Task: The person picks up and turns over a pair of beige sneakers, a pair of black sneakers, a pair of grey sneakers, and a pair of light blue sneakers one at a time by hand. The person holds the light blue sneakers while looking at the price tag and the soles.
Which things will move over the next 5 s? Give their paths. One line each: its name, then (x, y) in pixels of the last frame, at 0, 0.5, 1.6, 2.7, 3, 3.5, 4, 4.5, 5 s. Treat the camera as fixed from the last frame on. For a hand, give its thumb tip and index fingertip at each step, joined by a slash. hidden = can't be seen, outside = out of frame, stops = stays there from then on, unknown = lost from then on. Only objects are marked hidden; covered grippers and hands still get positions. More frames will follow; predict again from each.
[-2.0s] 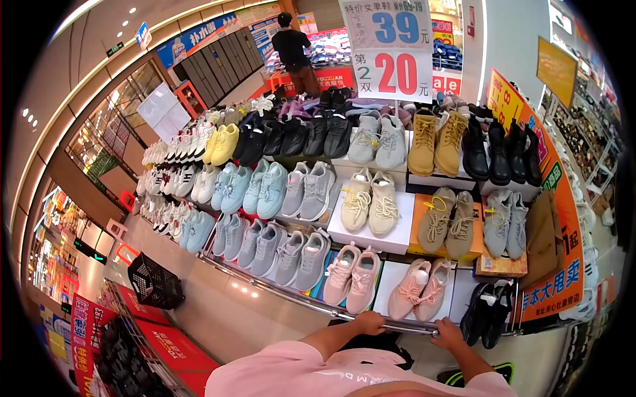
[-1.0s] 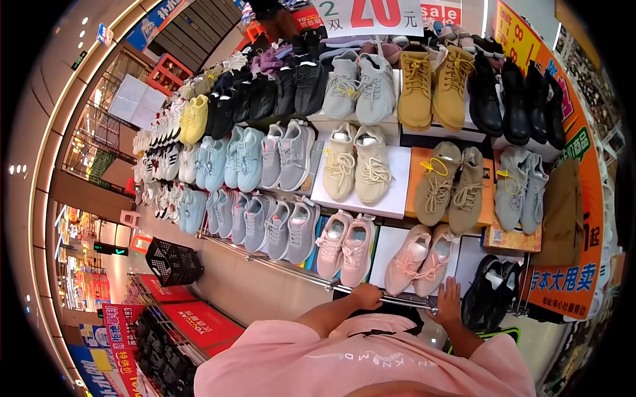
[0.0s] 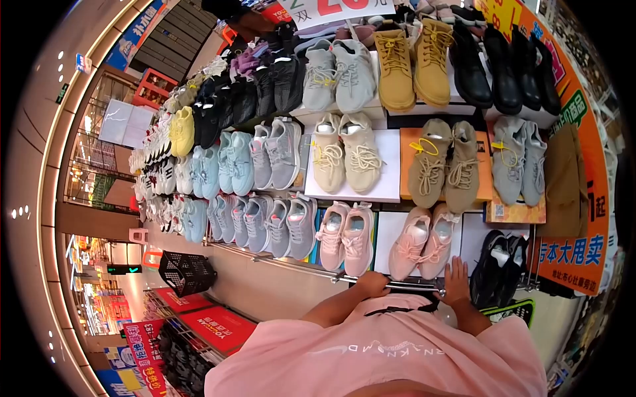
left hand: (388, 290)/(381, 287) (389, 290)/(382, 286) (360, 152)/(331, 132) stops
right hand: (435, 291)/(448, 265) (436, 291)/(448, 264) (440, 297)/(448, 271) (511, 146)/(540, 145) (516, 153)/(539, 153) stops

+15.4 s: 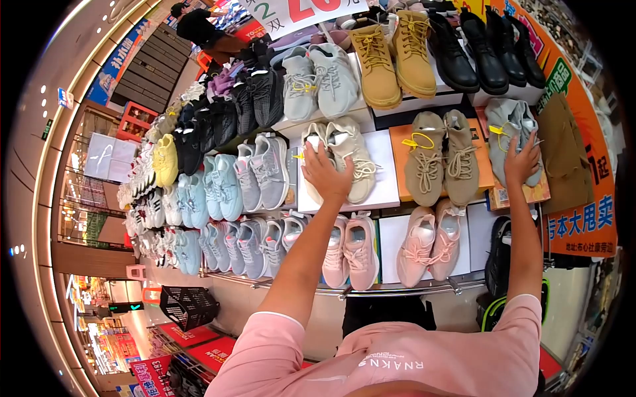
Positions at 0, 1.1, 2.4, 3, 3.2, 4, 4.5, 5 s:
left hand: (348, 158)/(320, 143) (348, 159)/(320, 142) (336, 163)/(315, 143) (335, 162)/(315, 145) (331, 167)/(304, 151) (333, 181)/(303, 169) stops

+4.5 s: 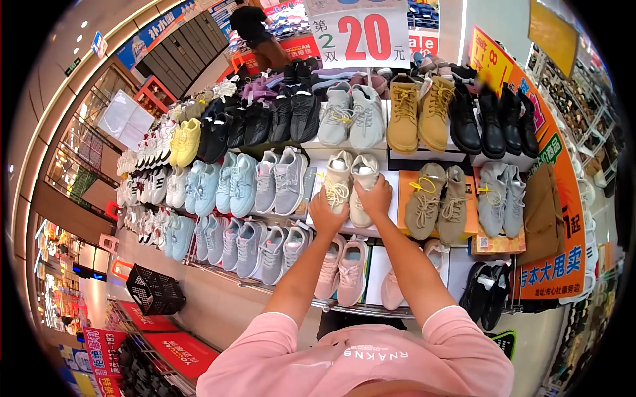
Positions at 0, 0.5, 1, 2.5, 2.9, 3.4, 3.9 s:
pair of beige sneakers: (351, 188) (350, 188) (352, 192) (375, 278) (381, 278) (390, 274) (366, 260)
left hand: (345, 205)/(323, 186) (346, 206)/(324, 186) (344, 216)/(323, 195) (355, 277)/(354, 270) (384, 303)/(383, 295) (388, 309)/(392, 300) (375, 292)/(337, 258)
right hand: (356, 183)/(379, 175) (358, 182)/(378, 175) (359, 192)/(388, 181) (384, 283)/(378, 267) (384, 285)/(378, 269) (372, 274)/(368, 258) (373, 266)/(386, 247)

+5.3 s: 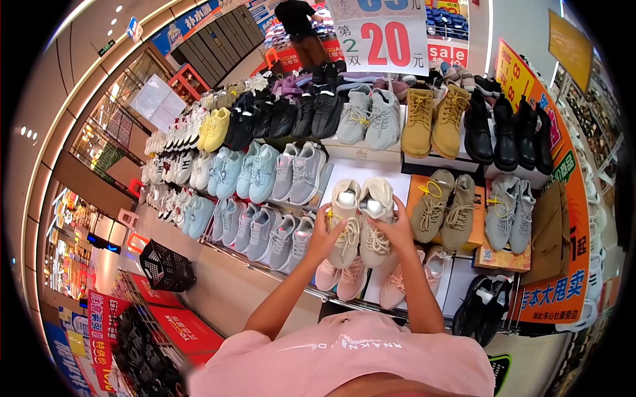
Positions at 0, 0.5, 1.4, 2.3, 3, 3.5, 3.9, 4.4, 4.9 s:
pair of beige sneakers: (361, 221) (367, 187) stops
left hand: (342, 222)/(326, 205) (355, 189)/(344, 175) stops
right hand: (368, 221)/(390, 195) (379, 189)/(399, 176) (378, 189)/(396, 176) (378, 190)/(395, 177) (378, 190)/(395, 178) (378, 190)/(396, 178) (379, 189)/(397, 177) (378, 188)/(396, 177) (384, 217)/(396, 206)

